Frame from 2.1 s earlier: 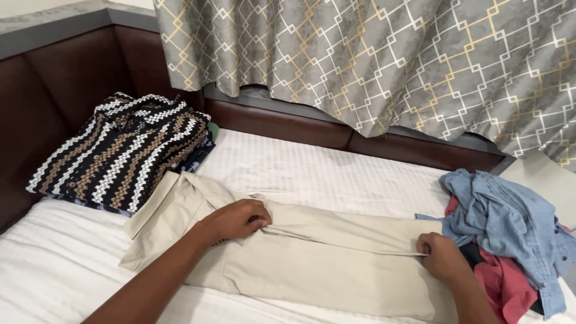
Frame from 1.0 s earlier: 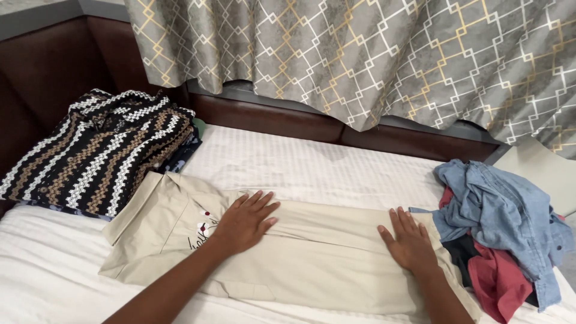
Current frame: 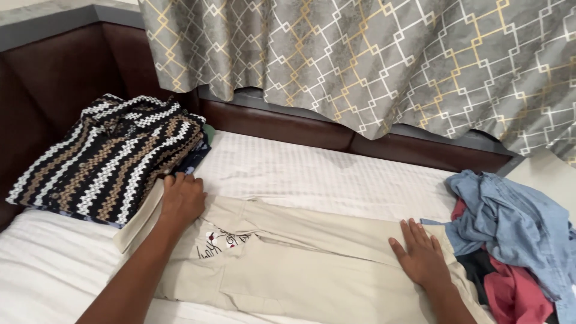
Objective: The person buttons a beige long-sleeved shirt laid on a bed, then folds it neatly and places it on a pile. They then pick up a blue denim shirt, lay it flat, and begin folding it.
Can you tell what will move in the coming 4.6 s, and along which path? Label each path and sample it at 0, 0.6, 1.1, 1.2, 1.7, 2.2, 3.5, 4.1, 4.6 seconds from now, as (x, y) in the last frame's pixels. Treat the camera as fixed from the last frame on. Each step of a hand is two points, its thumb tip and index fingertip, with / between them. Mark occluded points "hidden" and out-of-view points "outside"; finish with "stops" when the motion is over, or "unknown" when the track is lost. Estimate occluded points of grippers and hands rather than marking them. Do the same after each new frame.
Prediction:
beige button-up shirt: (301, 259) (301, 259) (308, 260) (299, 264) (302, 258) (291, 245) (263, 249) (264, 263) (258, 268)
left hand: (205, 193)/(197, 190) (303, 242)/(306, 222) (301, 236)/(304, 218) (300, 234)/(303, 217) (315, 225)/(319, 207) (407, 239)/(403, 215) (288, 207)/(299, 202) (316, 220)/(307, 220) (307, 230)/(306, 225)
right hand: (391, 242)/(404, 222) (378, 247)/(391, 226) (456, 249)/(468, 257) (467, 273)/(487, 281) (433, 288)/(438, 294) (428, 290)/(442, 297) (297, 288)/(298, 270) (298, 284)/(304, 268) (294, 279)/(304, 275)

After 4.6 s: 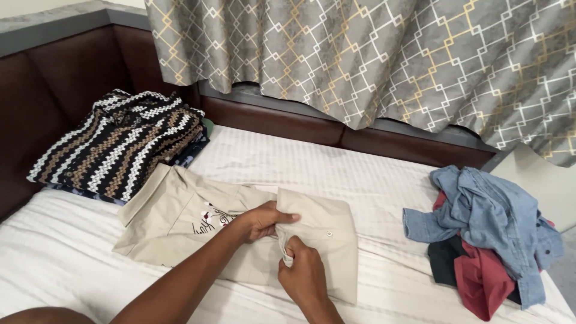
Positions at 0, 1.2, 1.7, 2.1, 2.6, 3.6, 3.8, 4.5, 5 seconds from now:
beige button-up shirt: (248, 248) (236, 226) (214, 223) (217, 228) stops
left hand: (297, 217)/(297, 212) (231, 198)/(231, 189) (187, 191)/(192, 181) (226, 191)/(229, 170) (218, 193)/(211, 176) (216, 198)/(206, 179) (232, 200)/(224, 177) (245, 212)/(243, 191) (250, 224)/(248, 200)
right hand: (283, 261)/(292, 256) (196, 249)/(191, 230) (253, 207)/(274, 197) (254, 222)/(276, 201) (254, 217)/(277, 201) (255, 231)/(277, 207) (255, 231)/(277, 207) (273, 223)/(297, 202) (273, 233)/(304, 213)

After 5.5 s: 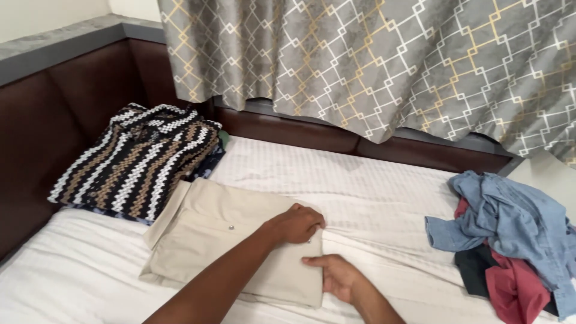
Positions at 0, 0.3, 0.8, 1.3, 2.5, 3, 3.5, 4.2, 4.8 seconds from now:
beige button-up shirt: (236, 241) (243, 243) (301, 208) (358, 88) (324, 222) (325, 217) stops
left hand: (312, 230)/(321, 228) (299, 219)/(320, 222) (312, 141)/(309, 134) (326, 40)/(318, 27) (287, 176)/(282, 185) (286, 171)/(286, 178) (313, 174)/(320, 168) (314, 184)/(320, 180) (301, 186)/(298, 170)
right hand: (305, 260)/(300, 264) (297, 276)/(294, 262) (362, 201)/(367, 194) (418, 58)/(418, 46) (377, 190)/(373, 202) (365, 180)/(366, 182) (328, 182)/(326, 167) (330, 181)/(329, 177) (343, 194)/(358, 178)

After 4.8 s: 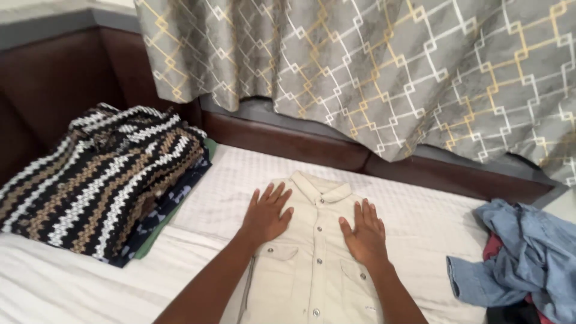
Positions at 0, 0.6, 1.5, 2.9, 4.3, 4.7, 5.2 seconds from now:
beige button-up shirt: (317, 252) (315, 250) (300, 260) (35, 152) (111, 156) stops
blue denim shirt: (531, 250) (531, 250) (531, 250) (531, 250) (531, 250) (563, 246) outside
left hand: (290, 213)/(288, 192) (279, 228)/(261, 227) (263, 231)/(274, 201) (97, 140)/(99, 113) (452, 238)/(477, 215) (507, 266)/(526, 245) (447, 165)/(473, 183)
right hand: (341, 222)/(359, 204) (367, 241)/(355, 255) (344, 249)/(339, 225) (128, 147)/(147, 118) (515, 237)/(569, 218) (534, 254)/(540, 253) (484, 184)/(488, 179)

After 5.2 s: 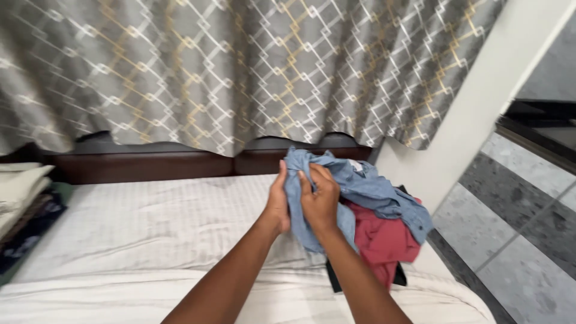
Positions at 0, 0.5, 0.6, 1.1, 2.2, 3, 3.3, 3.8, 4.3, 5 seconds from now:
blue denim shirt: (342, 191) (208, 229) (207, 232) (197, 239) (202, 248) (236, 260) (224, 262) (249, 244) (197, 242) (172, 264)
left hand: (282, 163)/(309, 172) (161, 242)/(170, 240) (148, 275)/(159, 267) (142, 272)/(148, 248) (153, 296)/(165, 286) (147, 284)/(163, 273) (184, 266)/(178, 246) (224, 242)/(215, 207) (137, 152)/(131, 152) (20, 149)/(17, 126)
right hand: (301, 173)/(304, 168) (177, 242)/(195, 254) (186, 261)/(194, 267) (246, 255)/(252, 231) (283, 234)/(294, 226) (283, 218)/(266, 216) (251, 229)/(240, 234) (252, 228)/(247, 224) (250, 237)/(253, 220) (260, 224)/(278, 217)

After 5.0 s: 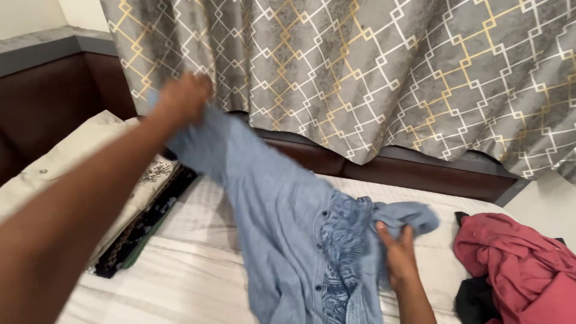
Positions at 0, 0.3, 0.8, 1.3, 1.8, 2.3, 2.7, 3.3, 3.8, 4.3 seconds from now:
blue denim shirt: (306, 243) (300, 243) (307, 243) (304, 246) (304, 259) (314, 254) (320, 257) (312, 265) (324, 250) (317, 261)
left hand: (203, 114)/(203, 95) (246, 233)/(223, 256) (289, 287)/(288, 267) (253, 272)/(263, 272) outside (285, 253)/(275, 256) (349, 192)/(350, 189) (333, 230)/(311, 217) (326, 162)/(327, 150) (285, 278)/(288, 276)
right hand: (383, 227)/(399, 224) (381, 246)/(378, 260) (352, 272)/(363, 246) (370, 252)/(372, 262) (377, 274)/(381, 274) (417, 239)/(414, 256) (388, 244)/(385, 239) (425, 247)/(429, 237) (476, 235)/(486, 231) (398, 284)/(397, 289)

